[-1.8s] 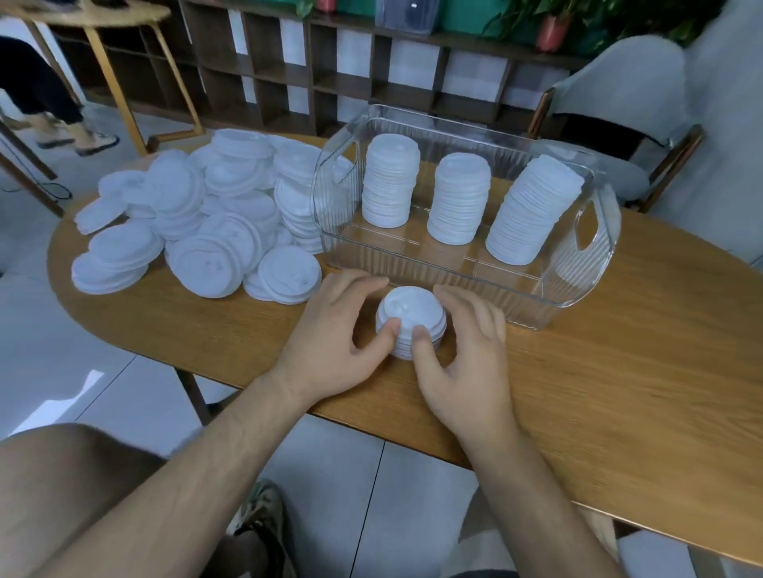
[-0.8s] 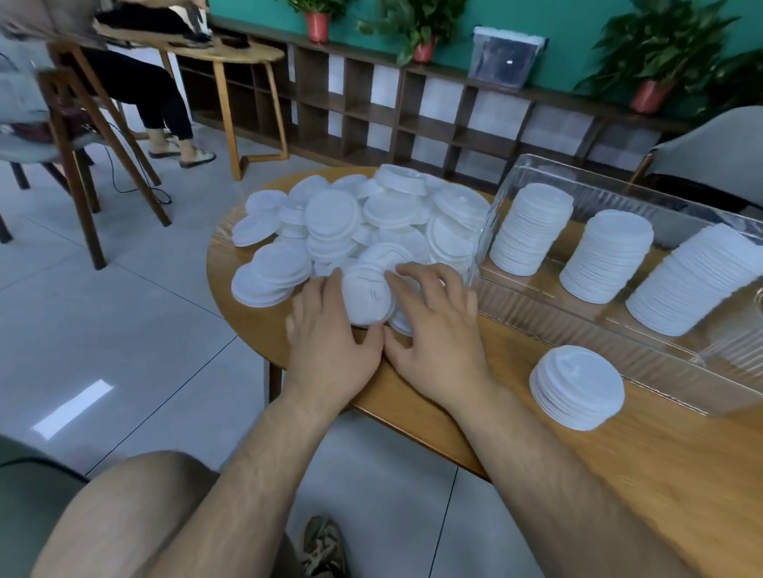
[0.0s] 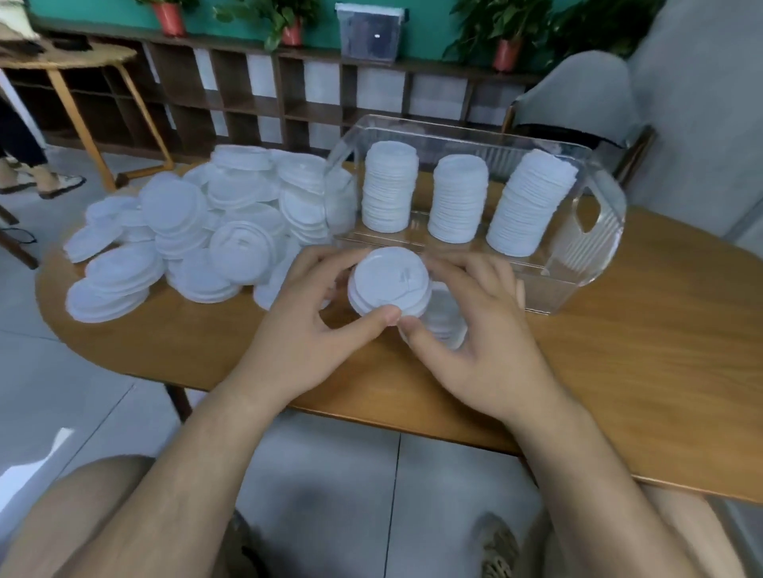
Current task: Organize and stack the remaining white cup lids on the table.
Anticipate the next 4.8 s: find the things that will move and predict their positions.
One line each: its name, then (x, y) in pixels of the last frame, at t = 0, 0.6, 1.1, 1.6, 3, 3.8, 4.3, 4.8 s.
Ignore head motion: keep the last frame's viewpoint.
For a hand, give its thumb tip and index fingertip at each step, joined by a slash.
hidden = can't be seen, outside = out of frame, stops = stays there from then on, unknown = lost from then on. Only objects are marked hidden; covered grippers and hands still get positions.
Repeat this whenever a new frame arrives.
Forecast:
small bunch of white cup lids: (390, 281) (443, 295) (440, 304) (444, 303) hidden hidden hidden hidden
small bunch of white cup lids: (284, 281) (284, 281) (284, 281) (284, 281) (390, 271) (426, 300) (428, 303) (460, 297)
left hand: (394, 315)/(381, 255) (454, 306)/(432, 269) (446, 316)/(425, 276) (332, 293)/(315, 262) (383, 286)/(373, 252) (439, 310)/(429, 283) (431, 314)/(418, 277) (319, 273)/(304, 244)
right hand: (404, 317)/(415, 261) (462, 308)/(460, 274) (455, 320)/(458, 282) (346, 304)/(346, 269) (394, 290)/(413, 245) (455, 312)/(459, 285) (454, 310)/(467, 273) (347, 280)/(354, 250)

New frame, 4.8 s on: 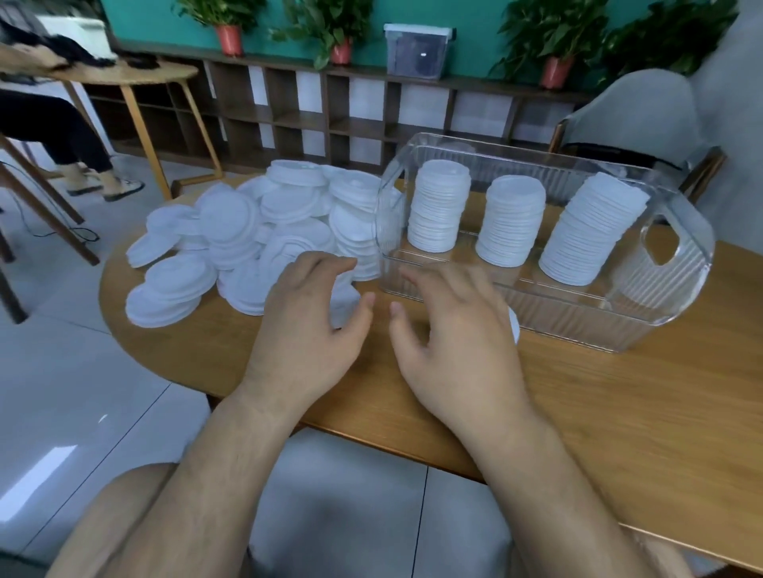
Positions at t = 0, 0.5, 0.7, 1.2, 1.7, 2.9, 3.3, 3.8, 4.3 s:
small bunch of white cup lids: (286, 257) (291, 265) (295, 266) (355, 262) (479, 298) (479, 315) stops
left hand: (370, 295)/(355, 263) (289, 292)/(255, 239) (289, 294)/(265, 244) (344, 293)/(330, 232) (476, 323)/(470, 268) (454, 312)/(447, 276) (339, 311)/(327, 279) (285, 268)/(268, 239) (194, 272)/(159, 242)
right hand: (399, 305)/(406, 273) (304, 301)/(319, 246) (306, 307)/(322, 255) (357, 292)/(380, 243) (482, 326)/(500, 279) (477, 318)/(482, 281) (357, 313)/(358, 281) (294, 262)/(305, 234) (205, 270)/(206, 251)

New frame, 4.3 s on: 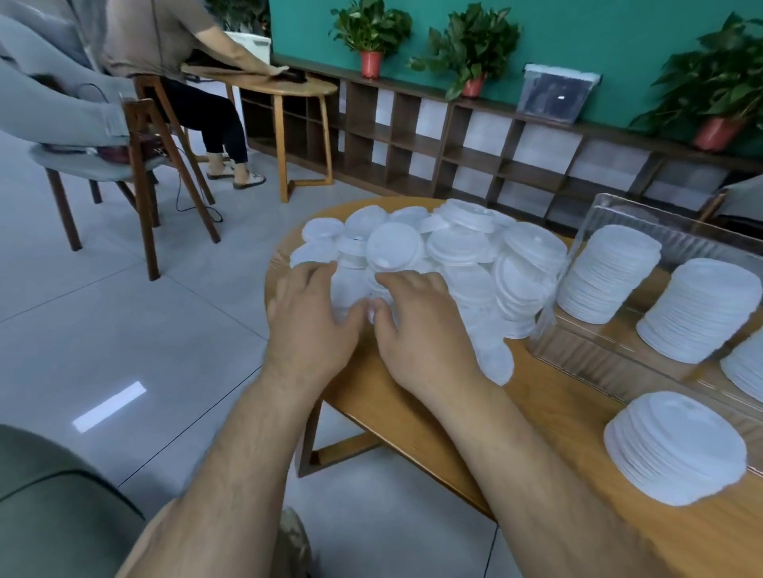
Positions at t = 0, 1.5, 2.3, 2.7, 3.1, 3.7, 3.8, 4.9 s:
small bunch of white cup lids: (348, 290) (543, 429) outside outside outside outside outside hidden
thin bunch of white cup lids: hidden (502, 444) (598, 464) (598, 464) (598, 464) (598, 464) (598, 464) (681, 423)
left hand: (364, 298)/(336, 261) (545, 474)/(523, 387) (729, 452)/(707, 375) (711, 441)/(689, 376) (720, 464)/(682, 392) (637, 435)/(627, 378) (612, 436)/(589, 376) (621, 418)/(614, 363)
right hand: (380, 301)/(379, 280) (547, 446)/(547, 396) (752, 458)/outside (735, 456)/(743, 415) (723, 466)/(724, 425) (668, 450)/(664, 410) (622, 443)/(620, 406) (644, 440)/(671, 397)

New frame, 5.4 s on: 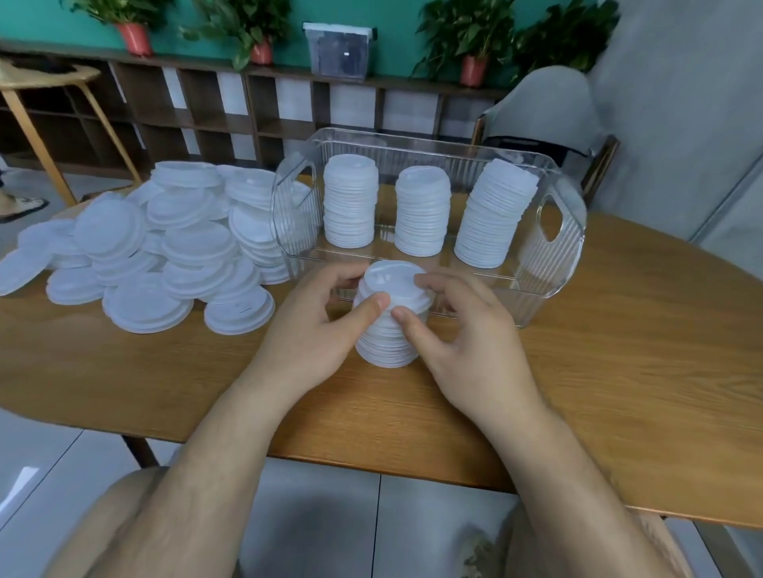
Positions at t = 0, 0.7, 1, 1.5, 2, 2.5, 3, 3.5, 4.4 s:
thin bunch of white cup lids: (395, 284) (392, 282) (391, 298) (391, 313) (372, 312) (372, 312) (372, 312) (372, 312) hidden
small bunch of white cup lids: (240, 310) (240, 310) (240, 310) (240, 310) (240, 310) (242, 310) (248, 324) (267, 328) (395, 284)
left hand: (385, 296)/(383, 265) (379, 297)/(377, 264) (376, 314)/(369, 282) (381, 330)/(377, 298) (330, 312)/(323, 276) (222, 324)/(206, 300) (239, 338)/(224, 326) (270, 352)/(246, 322) (389, 302)/(383, 266)
right hand: (400, 312)/(419, 280) (395, 310)/(410, 278) (392, 325)/(407, 290) (395, 337)/(408, 305) (353, 310)/(352, 286) (252, 333)/(252, 296) (247, 343)/(262, 307) (282, 348)/(288, 312) (415, 303)/(418, 276)

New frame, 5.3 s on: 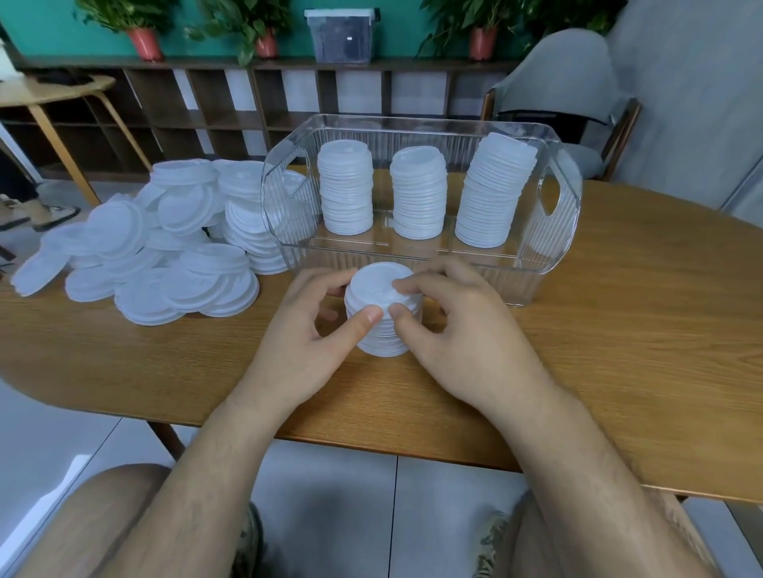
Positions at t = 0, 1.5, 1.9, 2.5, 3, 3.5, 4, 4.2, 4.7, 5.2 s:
small bunch of white cup lids: (243, 179) (245, 169) (224, 138) (310, 182) (372, 257) (380, 279) (365, 266) hidden hidden hidden
left hand: (378, 310)/(368, 272) (249, 188)/(231, 170) (225, 163)/(201, 128) (294, 202)/(292, 161) (353, 268)/(364, 229) (360, 293)/(371, 260) (339, 244)/(346, 215) (274, 196)/(283, 172) (165, 181)/(144, 158) (177, 186)/(163, 169)
right hand: (396, 308)/(396, 283) (236, 187)/(273, 179) (210, 152)/(231, 129) (296, 200)/(325, 167) (374, 280)/(394, 244) (377, 303)/(397, 271) (350, 244)/(359, 215) (285, 202)/(288, 177) (175, 155)/(194, 150) (167, 169)/(183, 163)

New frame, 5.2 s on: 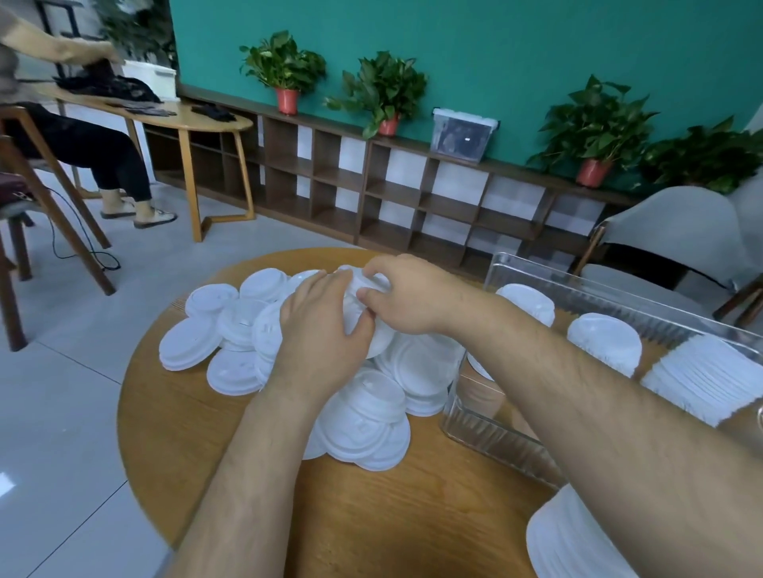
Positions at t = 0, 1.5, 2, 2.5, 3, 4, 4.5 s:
small bunch of white cup lids: (361, 296) (656, 537) (635, 537) (652, 549) hidden hidden hidden
small bunch of white cup lids: (378, 337) (378, 337) (378, 337) (378, 337) (380, 334) (384, 328) (554, 428)
left hand: (365, 308)/(351, 281) (632, 572)/(611, 478) (604, 559)/(596, 484) (595, 517)/(588, 449) (399, 352)/(391, 310) (367, 336)/(366, 306) (514, 442)/(524, 393)
right hand: (360, 287)/(366, 276) outside/(682, 521) outside/(658, 528) (655, 537)/(648, 468) (412, 350)/(407, 309) (364, 348)/(390, 305) (553, 463)/(565, 404)

